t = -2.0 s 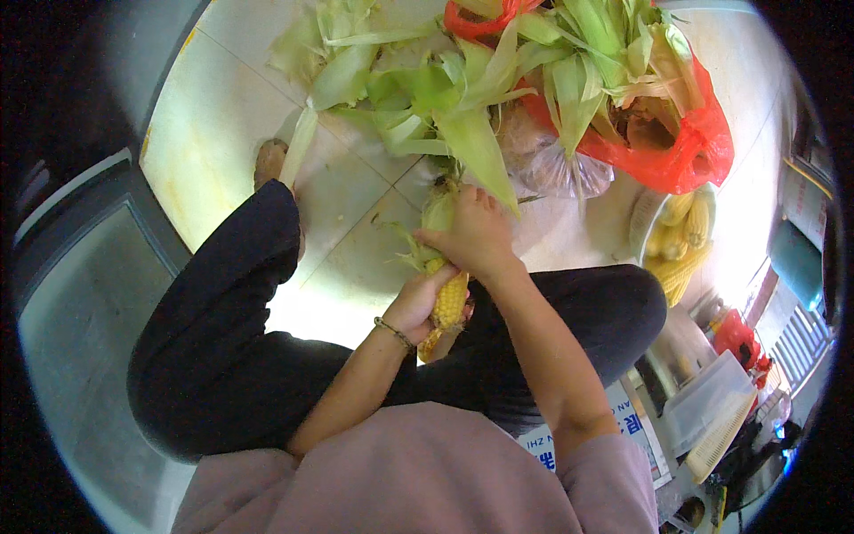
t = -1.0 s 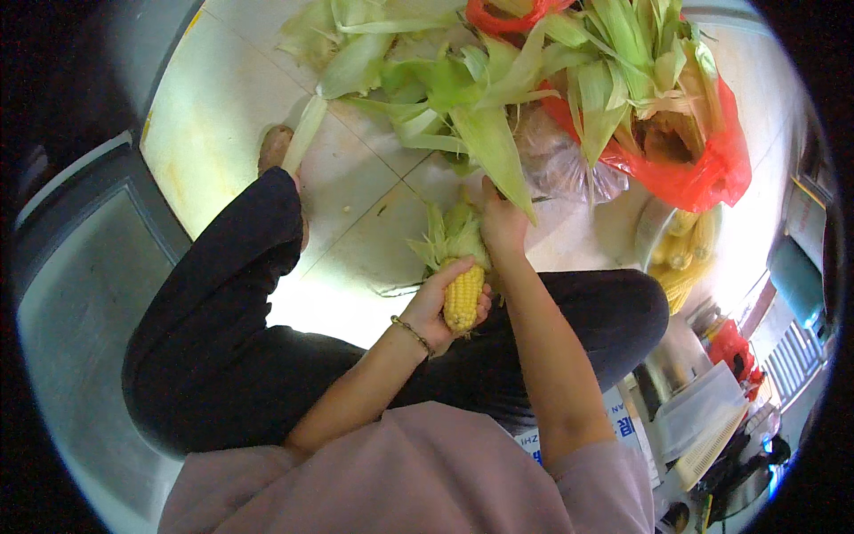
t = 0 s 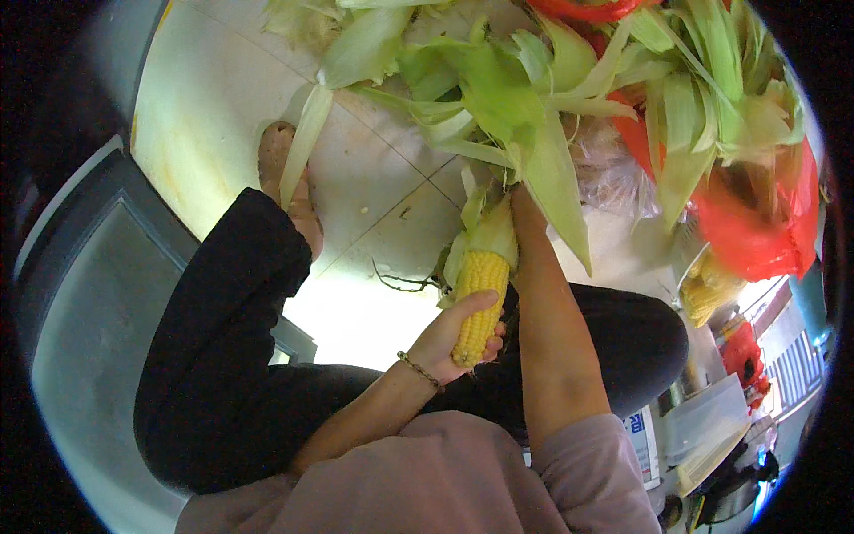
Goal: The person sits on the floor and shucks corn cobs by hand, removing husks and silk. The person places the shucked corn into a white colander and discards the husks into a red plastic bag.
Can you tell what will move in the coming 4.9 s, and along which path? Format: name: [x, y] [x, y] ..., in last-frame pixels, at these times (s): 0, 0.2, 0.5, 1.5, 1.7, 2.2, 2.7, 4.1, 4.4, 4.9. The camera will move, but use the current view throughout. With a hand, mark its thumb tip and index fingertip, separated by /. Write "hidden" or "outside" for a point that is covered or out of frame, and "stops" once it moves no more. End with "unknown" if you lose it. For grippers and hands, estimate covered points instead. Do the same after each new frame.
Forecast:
yellow corn cob: [480, 302] [481, 300] [499, 316] [516, 198] [466, 230] [553, 344] [462, 318] [470, 317] [460, 299] [463, 303]
bunch of green corn husks: [486, 232] [489, 227] [483, 236] [576, 210] [528, 216] [507, 270] [434, 249] [468, 248] [488, 204] [492, 221]
left hand: [488, 290]/[500, 309] [482, 281]/[502, 305] [486, 279]/[518, 284] [488, 361]/[488, 359] [455, 324]/[457, 315] [521, 366]/[543, 339] [445, 269]/[464, 273] [488, 313]/[486, 316] [419, 258]/[482, 277] [422, 258]/[481, 268]
right hand: [513, 167]/[528, 156] [525, 165]/[531, 159] [496, 195]/[499, 189] [612, 200]/[603, 205] [573, 193]/[560, 195] [539, 182]/[517, 176] [472, 294]/[491, 291] [510, 177]/[520, 167] [569, 202]/[573, 184] [494, 280]/[496, 269]

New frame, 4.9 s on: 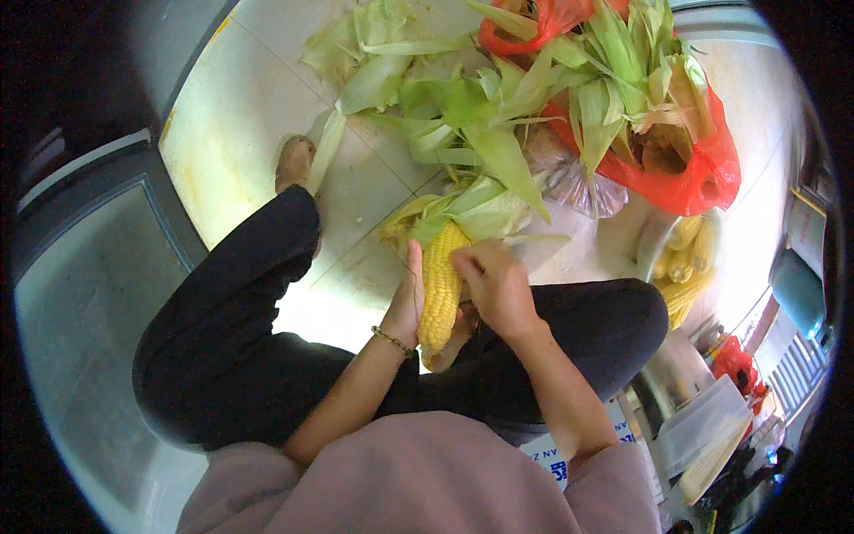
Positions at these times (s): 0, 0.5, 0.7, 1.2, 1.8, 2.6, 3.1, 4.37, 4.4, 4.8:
yellow corn cob: [442, 286] [448, 282] [448, 277] [439, 304] [438, 325] [446, 336] [454, 337] [521, 342] [519, 339] [504, 285]
bunch of green corn husks: [464, 214] [455, 218] [452, 212] [425, 223] [432, 237] [422, 236] [463, 259] [594, 309] [592, 305] [563, 229]
left hand: [407, 240]/[458, 259] [430, 254]/[458, 255] [430, 250]/[459, 255] [451, 275]/[432, 264] [434, 271]/[471, 286] [460, 286]/[460, 281] [482, 329]/[475, 325] [489, 372]/[496, 308] [489, 369]/[495, 308] [499, 337]/[475, 280]
right hand: [467, 260]/[469, 251] [454, 282]/[452, 268] [502, 246]/[503, 240] [439, 240]/[437, 212] [464, 208]/[467, 209] [426, 256]/[447, 226] [460, 204]/[478, 201] [580, 356]/[619, 298] [579, 349]/[615, 295] [592, 226]/[601, 213]

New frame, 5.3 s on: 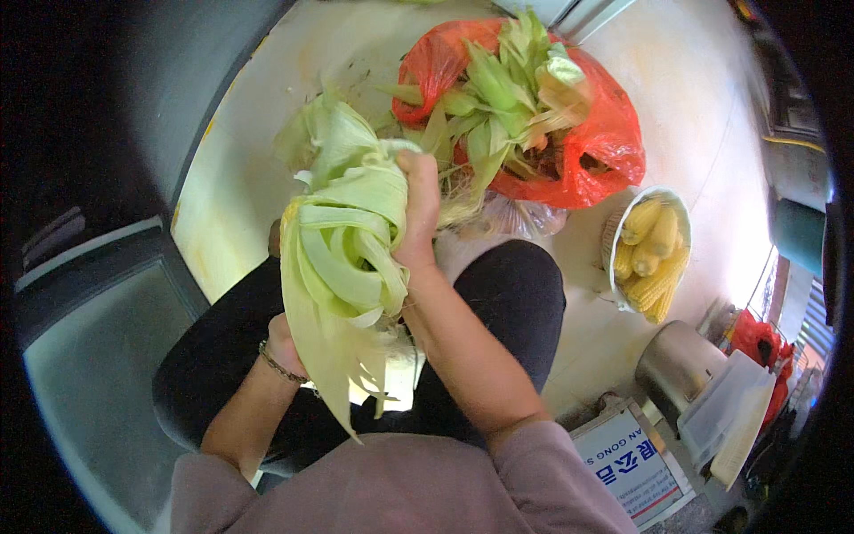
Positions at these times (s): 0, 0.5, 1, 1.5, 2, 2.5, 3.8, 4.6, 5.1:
yellow corn cob: [294, 247] [315, 268] [361, 313] [382, 323] [351, 301] [393, 324] [355, 315] [338, 283] [340, 274]
bunch of green corn husks: [347, 227] [350, 229] [355, 205] [379, 244] [335, 216] [349, 242] [338, 289] stops
left hand: [310, 313]/[343, 283] [336, 273]/[333, 272] [363, 299]/[382, 317] [391, 355]/[385, 332] [370, 299]/[369, 304] [397, 347]/[378, 306] [341, 271]/[384, 293] [318, 258]/[363, 254] [320, 245]/[357, 245]
right hand: [396, 164]/[384, 163] [404, 229]/[420, 226] [386, 210]/[396, 200] [425, 214]/[398, 219] [434, 202]/[415, 220] [399, 240]/[408, 232] [397, 277]/[404, 209] [425, 216]/[431, 205] [430, 229]/[449, 214]

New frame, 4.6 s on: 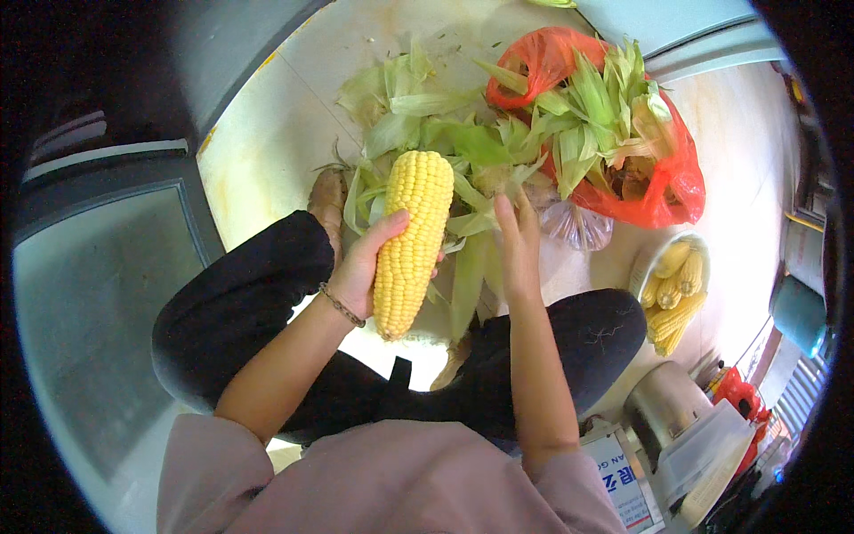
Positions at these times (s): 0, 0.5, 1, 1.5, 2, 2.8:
yellow corn cob: [411, 243] [413, 235] [423, 198] [460, 227] [437, 201] [444, 198]
left hand: [403, 211]/[441, 220] [404, 197]/[435, 209] [347, 160]/[398, 159] [403, 197]/[420, 200] [377, 196]/[416, 205] [381, 197]/[417, 209]
right hand: [508, 198]/[507, 191] [508, 213]/[526, 204] [432, 271]/[442, 253] [548, 202]/[516, 207] [511, 168]/[499, 186] [505, 193]/[502, 206]

